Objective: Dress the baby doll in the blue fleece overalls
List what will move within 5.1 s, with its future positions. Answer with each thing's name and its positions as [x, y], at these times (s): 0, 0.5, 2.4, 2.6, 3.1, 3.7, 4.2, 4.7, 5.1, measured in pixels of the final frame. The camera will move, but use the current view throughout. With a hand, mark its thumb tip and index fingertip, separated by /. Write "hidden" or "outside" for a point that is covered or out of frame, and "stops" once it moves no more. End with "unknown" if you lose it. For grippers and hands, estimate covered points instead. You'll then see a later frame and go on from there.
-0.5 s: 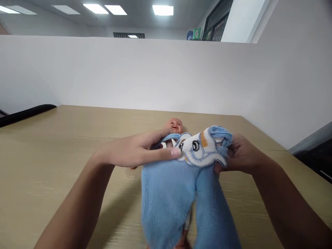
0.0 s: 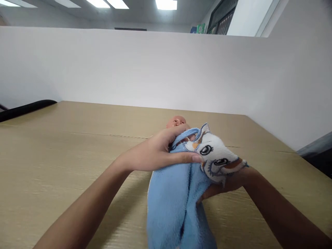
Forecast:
blue fleece overalls: [184, 187] [187, 181] [188, 162] [190, 162] [181, 218] [178, 205] [173, 225] [171, 223] [172, 214]
baby doll with white body: [176, 127] [176, 127] [176, 127] [176, 127] [176, 127] [176, 127] [176, 127] [176, 158] [175, 158]
left hand: [199, 162]/[193, 149] [178, 157]/[187, 147] [165, 175]/[180, 161] [170, 162]/[178, 156] [173, 232]/[172, 206] [171, 208]/[171, 197] [168, 235]/[166, 227] [164, 239]/[165, 220] [158, 221]/[156, 203]

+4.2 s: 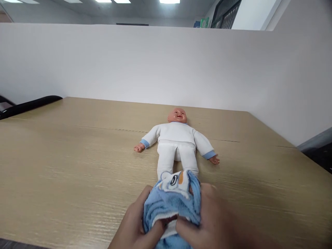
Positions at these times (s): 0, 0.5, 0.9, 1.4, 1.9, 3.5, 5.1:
blue fleece overalls: [173, 205] [172, 206] [172, 198] [181, 187] [186, 190] [187, 190] [188, 184]
left hand: [168, 213]/[167, 207] [164, 219]/[166, 204] [160, 202]/[158, 189] [160, 181]/[159, 184] [164, 190]/[163, 157] [190, 196]/[189, 180] [175, 200]/[188, 187]
right hand: [179, 215]/[172, 211] [179, 222]/[172, 194] [180, 209]/[167, 197] [179, 201]/[172, 174] [198, 179]/[197, 173] unknown

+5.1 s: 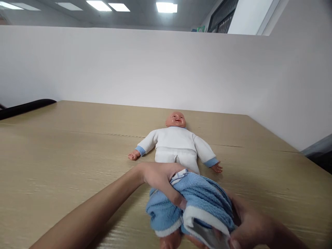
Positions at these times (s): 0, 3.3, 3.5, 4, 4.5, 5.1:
blue fleece overalls: [190, 201] [188, 205] [186, 206] [182, 196] [178, 190] [179, 192]
left hand: [175, 223]/[190, 204] [185, 214]/[195, 194] [188, 214]/[182, 201] [165, 208]/[168, 179] [166, 177]/[163, 173] [159, 181]/[166, 172]
right hand: outside/[194, 207] [207, 218]/[208, 209] [208, 214]/[208, 210] [212, 188]/[210, 180] [201, 169]/[195, 170] [201, 169]/[191, 166]

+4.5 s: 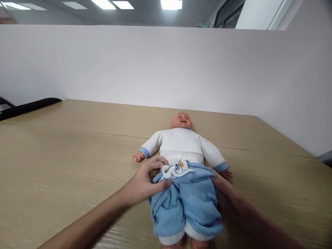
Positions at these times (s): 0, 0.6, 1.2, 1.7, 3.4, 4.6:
blue fleece overalls: [185, 197] [187, 200] [184, 196] [187, 196] [183, 185] [181, 185]
baby doll with white body: [181, 156] [181, 156] [181, 160] [181, 161] [182, 162] [181, 169]
left hand: [173, 183]/[169, 178] [166, 187]/[172, 177] [165, 166]/[171, 163] [164, 176]/[164, 177] [162, 161]/[163, 163] [159, 152]/[162, 154]
right hand: [210, 175]/[202, 176] [210, 174]/[198, 171] [210, 174]/[199, 170] [214, 177]/[211, 181] [208, 162]/[202, 161] [208, 161]/[200, 157]

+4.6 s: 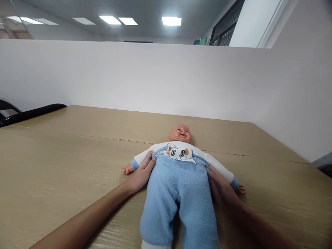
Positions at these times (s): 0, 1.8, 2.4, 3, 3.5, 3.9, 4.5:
left hand: [159, 156]/[162, 158] [154, 163]/[149, 164] [155, 153]/[158, 153] [155, 151]/[155, 158] [154, 150]/[155, 151] [153, 153]/[155, 152] [152, 160]/[154, 157]
right hand: [205, 165]/[198, 161] [206, 173]/[207, 180] [206, 171]/[205, 170] [200, 160]/[199, 161] [174, 137]/[176, 137] [146, 150]/[142, 152] [157, 142]/[150, 136]

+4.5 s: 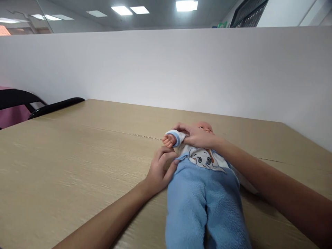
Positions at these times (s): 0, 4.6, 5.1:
blue fleece overalls: [205, 194] [202, 188] [200, 189]
right hand: [180, 141]/[171, 134] [197, 140]/[194, 142] [198, 140]/[194, 142]

